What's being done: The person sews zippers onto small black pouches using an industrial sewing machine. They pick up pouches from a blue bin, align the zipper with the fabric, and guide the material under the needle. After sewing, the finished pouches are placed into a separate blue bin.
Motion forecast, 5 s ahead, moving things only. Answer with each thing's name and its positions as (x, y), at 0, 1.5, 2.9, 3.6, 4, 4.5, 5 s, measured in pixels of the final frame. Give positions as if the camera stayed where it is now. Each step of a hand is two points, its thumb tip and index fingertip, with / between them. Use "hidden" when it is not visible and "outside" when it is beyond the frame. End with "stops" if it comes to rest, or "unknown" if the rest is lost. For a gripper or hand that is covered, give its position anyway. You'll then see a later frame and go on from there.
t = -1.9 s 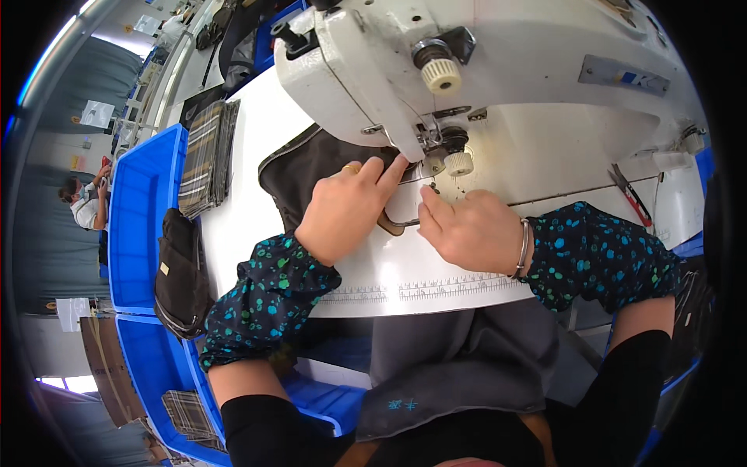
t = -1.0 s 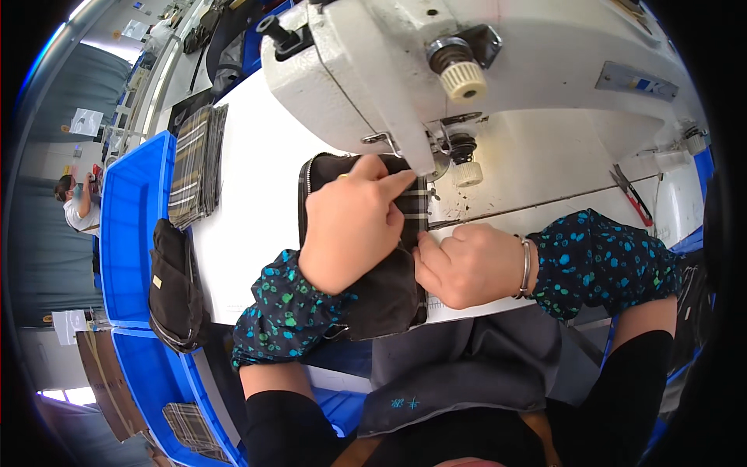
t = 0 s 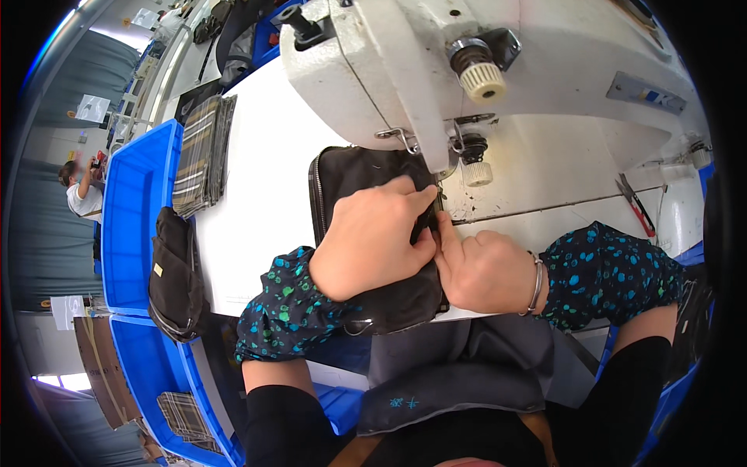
black zippered pouch with plaid panel: (376, 239) (381, 233) (375, 185) (374, 179) (368, 166) (368, 167) (358, 190)
left hand: (421, 230)/(428, 189) (412, 277)/(427, 260) (394, 247)/(417, 229) (414, 252)/(421, 236) (410, 227)/(423, 211) (393, 225)/(414, 204) (393, 235)/(413, 212)
right hand: (452, 263)/(451, 236) (462, 308)/(473, 296) (453, 249)/(452, 244) (450, 250)/(448, 236) (448, 221)/(450, 214) (451, 219)/(449, 208) (438, 230)/(443, 224)

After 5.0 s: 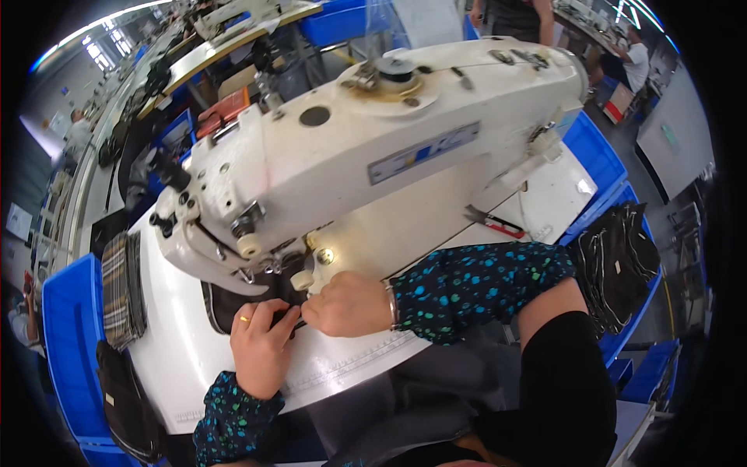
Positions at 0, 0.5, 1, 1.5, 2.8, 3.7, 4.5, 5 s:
black zippered pouch with plaid panel: (247, 304) (232, 276) (223, 277) (234, 288) (222, 318) (640, 313) (607, 244) (609, 294)
left hand: (286, 332)/(294, 309) (299, 324)/(302, 306) (304, 323)/(307, 303) (299, 325)/(301, 304) (264, 312)/(262, 290) (277, 311)/(278, 300) (333, 341)/(333, 333) (174, 316)/(174, 309)
right hand: (321, 317)/(323, 311) (330, 313)/(333, 308) (334, 305)/(318, 294) (333, 308)/(333, 304) (300, 315)/(320, 304) (626, 268)/(622, 262) (607, 254)/(618, 238) (449, 280)/(443, 267)

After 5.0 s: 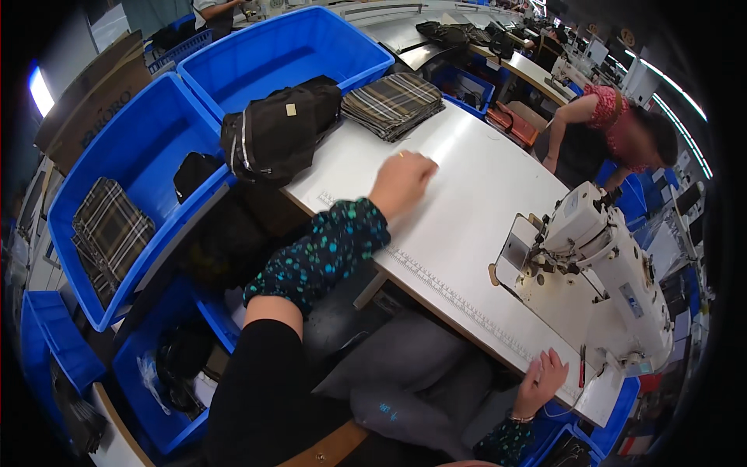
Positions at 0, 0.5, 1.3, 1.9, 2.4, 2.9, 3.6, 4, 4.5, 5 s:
black zippered pouch piece: (280, 128) (280, 128) (280, 128) (257, 49) (434, 343) (433, 375) (455, 242) (447, 240) (445, 254) (446, 251)
plaid fabric panel: (391, 102) (395, 99) (454, 250) (453, 248) (446, 247) (446, 247) (409, 266) (404, 280) (405, 305) (407, 303)
left hand: (431, 173)/(432, 171) (379, 114)/(376, 113) (383, 223)/(397, 213) (239, 28)/(236, 30) (432, 358)/(425, 350) (393, 366)/(384, 347) (487, 239)/(488, 225) (499, 258)/(498, 248) (497, 268)/(498, 259) (498, 263)/(497, 253)
right hand: (538, 364)/(545, 355) (516, 337)/(528, 325) (481, 309)/(492, 297) (480, 308)/(499, 286) (461, 358)/(469, 339) (495, 409)/(498, 402) (484, 304)/(486, 289) (481, 310)/(485, 295) (485, 317)/(492, 304) (491, 309)/(497, 303)

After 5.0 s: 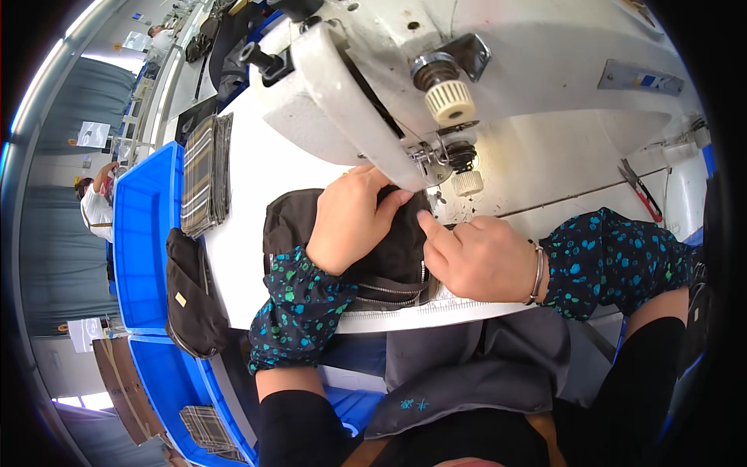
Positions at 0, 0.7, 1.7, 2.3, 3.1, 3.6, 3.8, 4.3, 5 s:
black zippered pouch piece: (348, 245) (349, 244) (353, 229) (351, 215) (350, 213) (340, 189) (336, 185) (332, 189) (330, 189)
plaid fabric panel: (379, 306) (379, 305) (390, 281) (397, 264) (316, 272) (321, 248) (317, 243) (310, 248) (309, 245)
left hand: (405, 194)/(392, 186) (399, 185)/(388, 180) (409, 161)/(389, 150) (403, 212)/(396, 189) (429, 237)/(433, 213) (426, 200)/(427, 178) (422, 193)/(422, 172) (407, 225)/(425, 202) (408, 215)/(425, 189)
right hand: (444, 257)/(445, 243) (440, 248)/(446, 241) (447, 223)/(449, 216) (447, 222)/(446, 208) (463, 279)/(451, 247) (458, 242)/(447, 218) (457, 232)/(449, 209) (452, 247)/(441, 224) (447, 238)/(439, 219)

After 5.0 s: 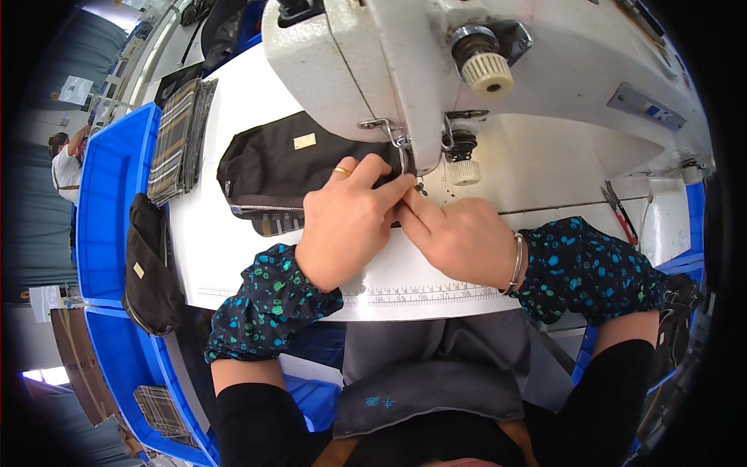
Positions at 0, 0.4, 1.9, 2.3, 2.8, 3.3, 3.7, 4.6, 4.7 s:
black zippered pouch piece: (309, 166) (308, 193) (334, 200) (350, 252) (347, 242) (338, 245) (347, 245) (351, 227) (352, 220)
plaid fabric panel: (278, 223) hidden (344, 282) (410, 292) (405, 281) (403, 288) (392, 318) (385, 154) hidden
left hand: (386, 203)/(407, 179) (393, 191)/(404, 166) (394, 212)/(410, 171) (402, 213)/(412, 195) (404, 194)/(394, 178) (378, 224)/(398, 200) (389, 229)/(412, 202) (391, 205)/(415, 180) (389, 196)/(412, 175)
right hand: (423, 231)/(418, 211) (426, 205)/(422, 195) (431, 213)/(433, 204) (432, 210)/(436, 203) (430, 195)/(417, 175) (421, 236)/(418, 228) (426, 284)/(431, 270) (426, 264)/(425, 241) (430, 260)/(426, 234)

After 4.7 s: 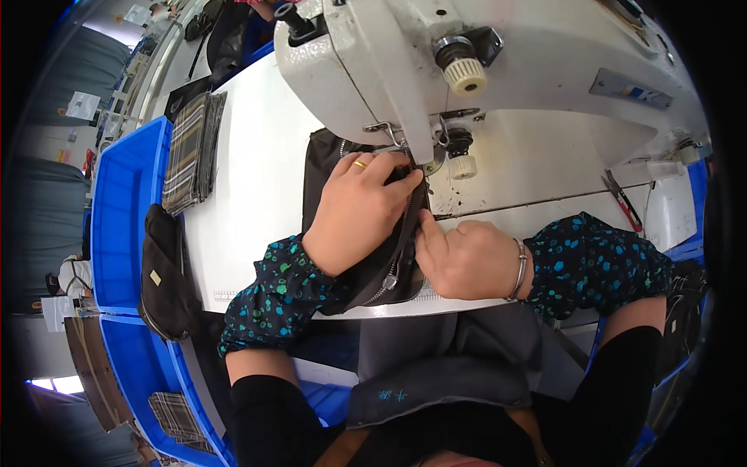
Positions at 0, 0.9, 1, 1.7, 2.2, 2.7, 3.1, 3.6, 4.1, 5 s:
black zippered pouch piece: (362, 222) (357, 195) (355, 186) (322, 175) (345, 176) (356, 186) (342, 172) hidden hidden (328, 195)
plaid fabric panel: hidden hidden hidden (391, 193) (415, 226) hidden hidden hidden hidden hidden
left hand: (396, 197)/(417, 176) (403, 193)/(415, 182) (401, 184)/(412, 171) (307, 125)/(294, 122) (395, 221)/(413, 192) (407, 221)/(401, 192) (423, 234)/(428, 238) unknown
right hand: (438, 257)/(433, 232) (436, 241)/(434, 219) (435, 229)/(435, 207) (423, 214)/(433, 208) (436, 210)/(436, 207) (430, 215)/(453, 207) unknown

